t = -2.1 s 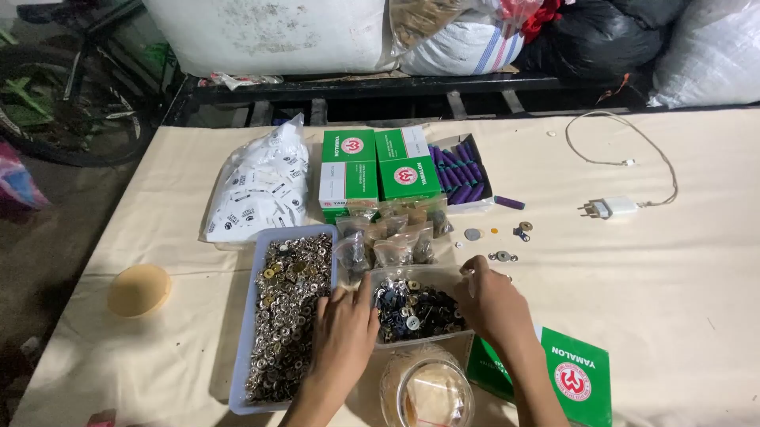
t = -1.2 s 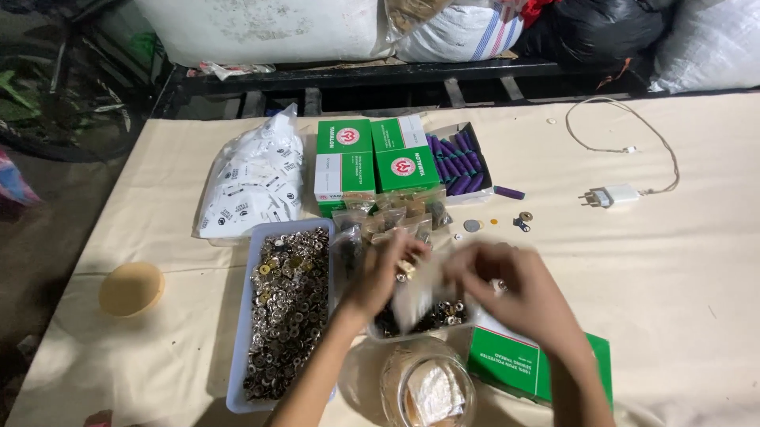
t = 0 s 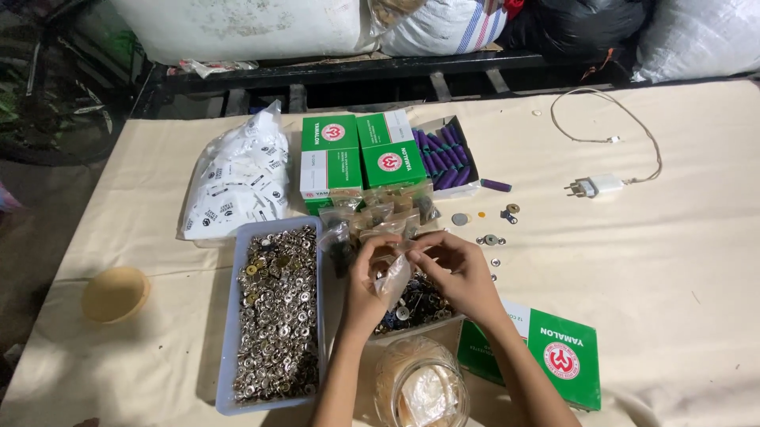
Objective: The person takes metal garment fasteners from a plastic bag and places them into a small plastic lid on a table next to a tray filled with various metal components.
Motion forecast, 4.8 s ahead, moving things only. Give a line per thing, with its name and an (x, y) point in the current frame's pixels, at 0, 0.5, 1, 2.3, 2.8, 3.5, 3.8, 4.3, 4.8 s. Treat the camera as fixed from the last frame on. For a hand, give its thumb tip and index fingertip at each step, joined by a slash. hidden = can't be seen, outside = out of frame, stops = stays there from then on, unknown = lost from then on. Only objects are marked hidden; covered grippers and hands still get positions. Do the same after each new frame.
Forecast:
small clear plastic bag: (395, 273) (388, 249) (389, 252) (383, 265) (385, 265) (358, 245) (364, 246) (365, 246) (375, 256)
dark metal fastener: hidden hidden hidden hidden hidden hidden hidden (412, 270) (410, 245)
left hand: (412, 273)/(401, 240) (378, 251)/(388, 247) (389, 254)/(390, 248) (404, 260)/(406, 254) (407, 259)/(408, 248) (379, 245)/(367, 225) (385, 247)/(383, 228) (375, 254)/(379, 236) (390, 270)/(389, 230)
right hand: (411, 255)/(410, 249) (418, 243)/(413, 234) (410, 256)/(415, 238) (412, 260)/(417, 239) (407, 263)/(407, 257) (391, 287)/(390, 275) (388, 316)/(387, 299) (400, 278)/(400, 273) (417, 251)/(411, 246)

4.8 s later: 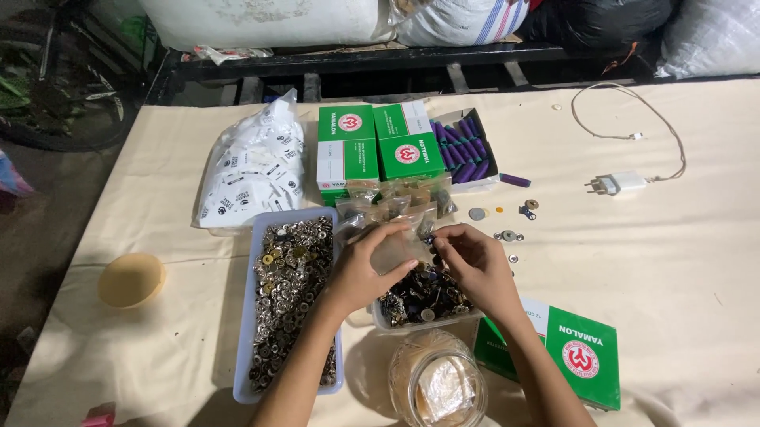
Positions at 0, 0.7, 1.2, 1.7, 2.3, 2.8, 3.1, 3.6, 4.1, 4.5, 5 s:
small clear plastic bag: (397, 250) (396, 251) (384, 236) (378, 240) (391, 251) (399, 254) (390, 243) (394, 245) (401, 246) (409, 253) (412, 253)
left hand: (411, 264)/(411, 224) (413, 271)/(414, 233) (395, 230)/(407, 212) (371, 229)/(394, 224) (408, 254)/(415, 251) (410, 258)/(416, 256) (393, 242)/(404, 246) (416, 254)/(406, 210) (420, 262)/(409, 220) (421, 271)/(418, 238) (419, 270)/(416, 238)
right hand: (438, 246)/(432, 240) (444, 250)/(433, 226) (451, 243)/(444, 227) (417, 302)/(412, 290) (418, 290)/(411, 269) (411, 293)/(411, 280) (415, 264)/(414, 256) (416, 315)/(412, 305) (409, 288)/(407, 280) (444, 240)/(439, 234) (446, 248)/(428, 228)

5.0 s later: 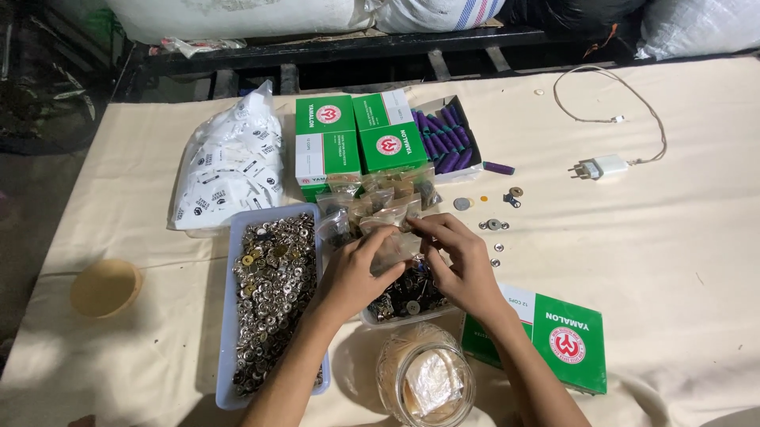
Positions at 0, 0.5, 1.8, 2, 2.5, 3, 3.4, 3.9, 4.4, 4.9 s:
small clear plastic bag: (395, 248) (377, 239) (378, 245) (377, 242) (371, 238) (374, 242) (381, 243) (379, 238) (376, 235) (365, 248)
left hand: (403, 265)/(399, 232) (395, 249)/(393, 222) (400, 252)/(397, 249) (395, 248)/(389, 237) (383, 244)/(380, 221) (393, 246)/(386, 229) (391, 251)/(393, 247) (392, 247)/(389, 230) (386, 236)/(384, 221) (351, 230)/(366, 212)
right hand: (428, 242)/(410, 221) (432, 227)/(420, 224) (412, 281)/(419, 268) (402, 261)/(404, 251) (414, 266)/(407, 253) (414, 271)/(410, 260) (411, 263)/(408, 250) (412, 251)/(406, 242) (407, 277)/(402, 262) (401, 267)/(403, 261)

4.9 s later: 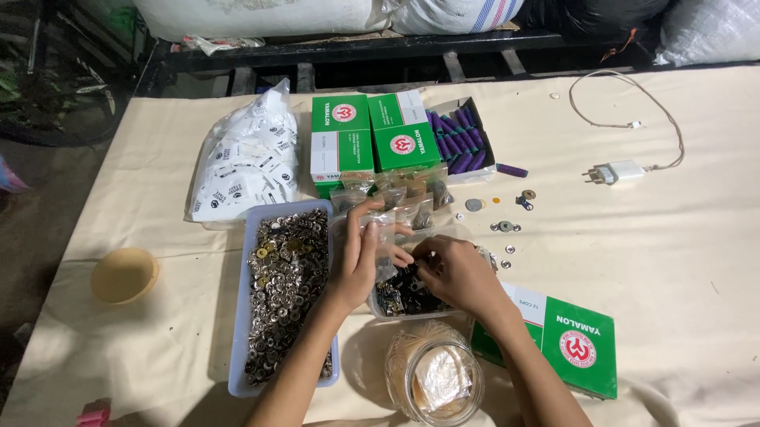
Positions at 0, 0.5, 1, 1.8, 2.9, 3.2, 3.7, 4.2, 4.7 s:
small clear plastic bag: (380, 244) (392, 237) (382, 232) (386, 251) (398, 249) (401, 243) (395, 241) stops
left hand: (367, 226)/(382, 209) (409, 247)/(399, 213) (388, 232)/(398, 223) (403, 281)/(405, 273) (412, 256)/(418, 244) (421, 246)/(422, 236) (408, 238)/(413, 243) (406, 234)/(412, 246) (404, 235)/(410, 236)
right hand: (415, 265)/(416, 259) (423, 305)/(429, 278) (419, 279)/(417, 262) (442, 277)/(446, 281) (427, 249)/(418, 238) (433, 245)/(427, 226) (441, 263)/(435, 257) (410, 317)/(431, 257) (416, 286)/(421, 266)

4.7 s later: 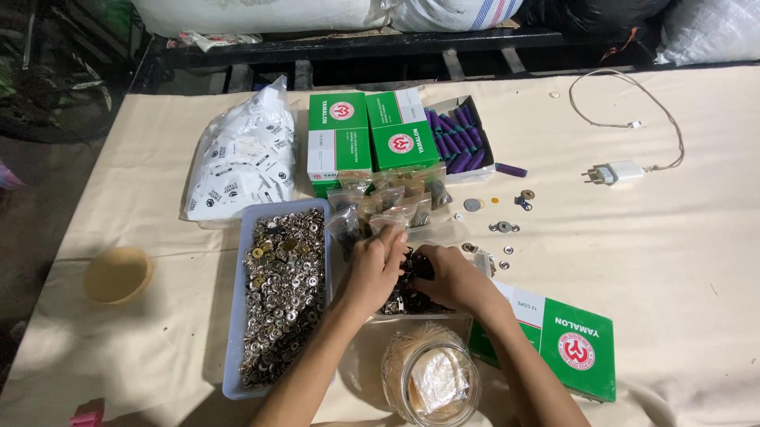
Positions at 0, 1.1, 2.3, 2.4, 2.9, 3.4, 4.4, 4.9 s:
small clear plastic bag: (389, 242) (394, 249) (391, 241) (395, 246) (400, 254) (394, 251) (384, 234) (391, 234)
dark metal fastener: hidden (415, 244) (424, 229) (430, 219) (419, 242) (411, 249) hidden hidden
left hand: (401, 235)/(406, 235) (411, 255)/(412, 240) (399, 231)/(413, 218) (404, 235)/(418, 226) (406, 260)/(411, 246) (400, 255)/(411, 234) (381, 236)/(392, 222) (414, 239)/(396, 205)
right hand: (412, 286)/(417, 265) (420, 252)/(403, 245) (432, 228)/(425, 221) (440, 223)/(438, 212) (426, 239)/(419, 230) (418, 249)/(413, 247) (431, 285)/(431, 277) (422, 249)/(432, 246)

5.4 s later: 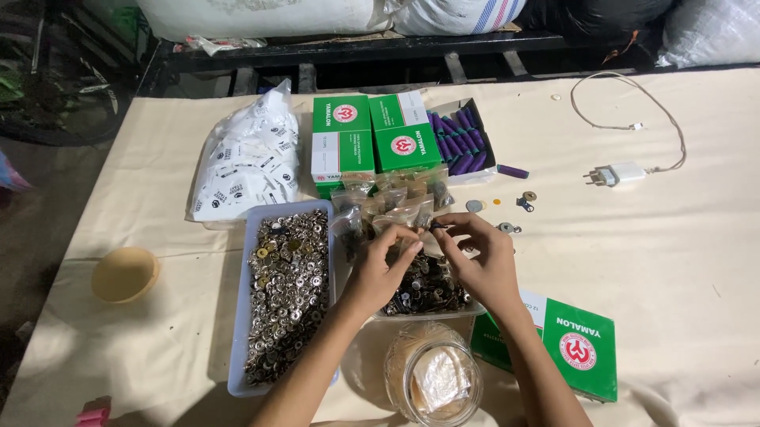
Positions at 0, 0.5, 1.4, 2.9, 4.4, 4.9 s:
small clear plastic bag: (400, 244) (400, 249) (402, 248) (388, 232) (386, 231) (380, 229)
left hand: (419, 246)/(419, 242) (416, 251)/(407, 245) (412, 259)/(421, 237) (393, 236)/(399, 213) (389, 228)/(395, 212) (383, 225)/(388, 213)
right hand: (435, 232)/(438, 222) (426, 244)/(426, 232) (421, 248)/(421, 247) (427, 266)/(422, 258) (421, 276)/(420, 267) (393, 313)/(381, 299)

